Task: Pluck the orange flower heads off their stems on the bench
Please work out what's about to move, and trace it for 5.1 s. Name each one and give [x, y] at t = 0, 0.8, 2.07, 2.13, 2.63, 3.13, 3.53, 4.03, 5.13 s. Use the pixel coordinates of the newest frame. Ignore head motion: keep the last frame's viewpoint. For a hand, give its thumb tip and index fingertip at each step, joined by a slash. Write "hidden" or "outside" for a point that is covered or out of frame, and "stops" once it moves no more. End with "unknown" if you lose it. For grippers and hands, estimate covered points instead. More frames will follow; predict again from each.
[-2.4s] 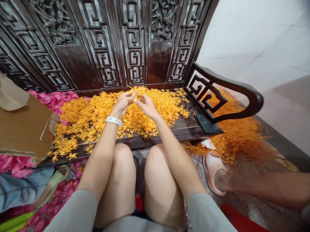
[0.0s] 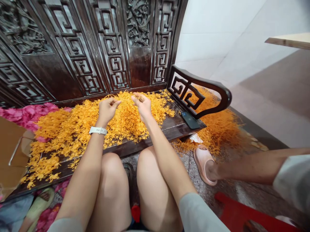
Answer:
orange flower stem: [115, 98] [117, 93] [117, 92] [114, 90] [100, 93] [89, 102] [104, 89] [118, 87] [136, 87]
orange flower head: hidden hidden hidden hidden [133, 105] [164, 101] hidden hidden hidden
left hand: [121, 101]/[119, 105] [112, 94]/[114, 97] [115, 98]/[116, 101] [113, 98]/[115, 101] [98, 97]/[98, 101] [90, 103]/[90, 107] [104, 90]/[109, 93] [124, 92]/[127, 94] [130, 96]/[130, 103]
right hand: [130, 97]/[132, 94] [118, 108]/[123, 111] [124, 103]/[126, 102] [123, 105]/[125, 103] [127, 105]/[129, 104] [151, 99]/[148, 100] [134, 99]/[136, 95] [135, 102]/[136, 102] [144, 94]/[144, 96]

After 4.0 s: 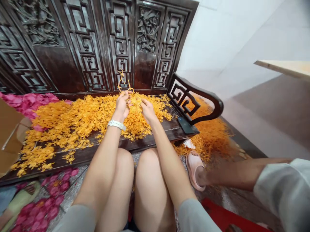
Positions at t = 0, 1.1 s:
orange flower stem: [124, 86] [141, 88]
left hand: [129, 91]/[131, 94] [133, 95]/[133, 102]
right hand: [138, 102]/[139, 102] [146, 96]/[146, 97]

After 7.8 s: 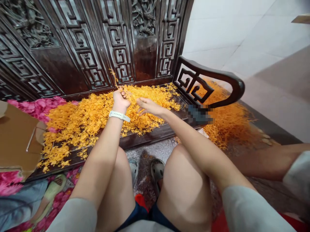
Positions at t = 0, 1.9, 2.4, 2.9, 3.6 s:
orange flower stem: [117, 82] hidden [108, 86] [130, 98] [101, 85]
right hand: [133, 98]/[135, 104] [129, 105]/[138, 107] [137, 90]/[140, 91] [130, 94]/[136, 97] [131, 107]/[135, 106]

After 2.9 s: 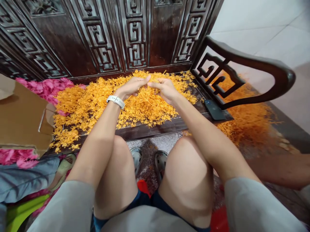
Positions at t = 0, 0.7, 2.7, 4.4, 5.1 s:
orange flower stem: [144, 86] [113, 68] [138, 64] [125, 57] [150, 62]
left hand: [147, 72]/[139, 81] [116, 64]/[111, 76] [140, 63]/[132, 76] [133, 54]/[130, 69] [156, 62]/[152, 74]
right hand: [145, 81]/[152, 85] [144, 96]/[149, 96] unknown

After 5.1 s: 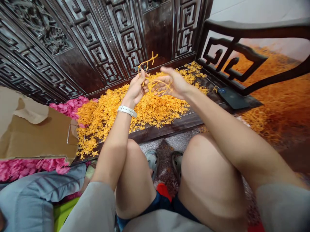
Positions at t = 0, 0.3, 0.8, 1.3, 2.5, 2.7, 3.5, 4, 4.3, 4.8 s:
orange flower stem: [145, 67] [132, 66] [134, 72] [125, 76] [135, 74] [135, 76] [115, 83] [141, 73] [124, 73] [141, 70]
orange flower head: hidden hidden hidden hidden hidden hidden hidden [153, 90] [157, 138] hidden
left hand: [150, 66]/[150, 77] [136, 62]/[139, 76] [140, 63]/[147, 73] [126, 83]/[124, 85] [132, 75]/[137, 77] [136, 80]/[136, 80] [121, 85]/[118, 87] [143, 77]/[140, 79] [120, 77]/[124, 80] [137, 77]/[141, 82]
right hand: [156, 69]/[156, 84] [147, 84]/[153, 86] [151, 77]/[152, 80] [137, 92]/[145, 94] [141, 89]/[148, 92] [141, 92]/[148, 93] [145, 115]/[149, 112] [148, 94]/[154, 93] [162, 136]/[164, 133] [235, 47]/[228, 59]

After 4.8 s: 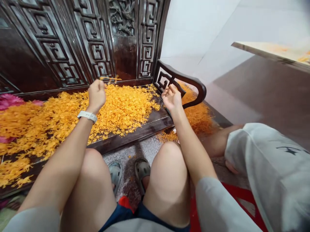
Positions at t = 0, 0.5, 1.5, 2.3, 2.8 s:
orange flower stem: [108, 79] hidden hidden [151, 117] [159, 110]
left hand: [103, 84]/[107, 90] [141, 114]/[142, 118] [152, 126]/[151, 126] [134, 141]/[142, 128] [146, 125]/[153, 121]
right hand: [170, 82]/[167, 88] [121, 142]/[111, 126] [124, 149]/[108, 136] [112, 162]/[103, 139] [135, 141]/[134, 115]

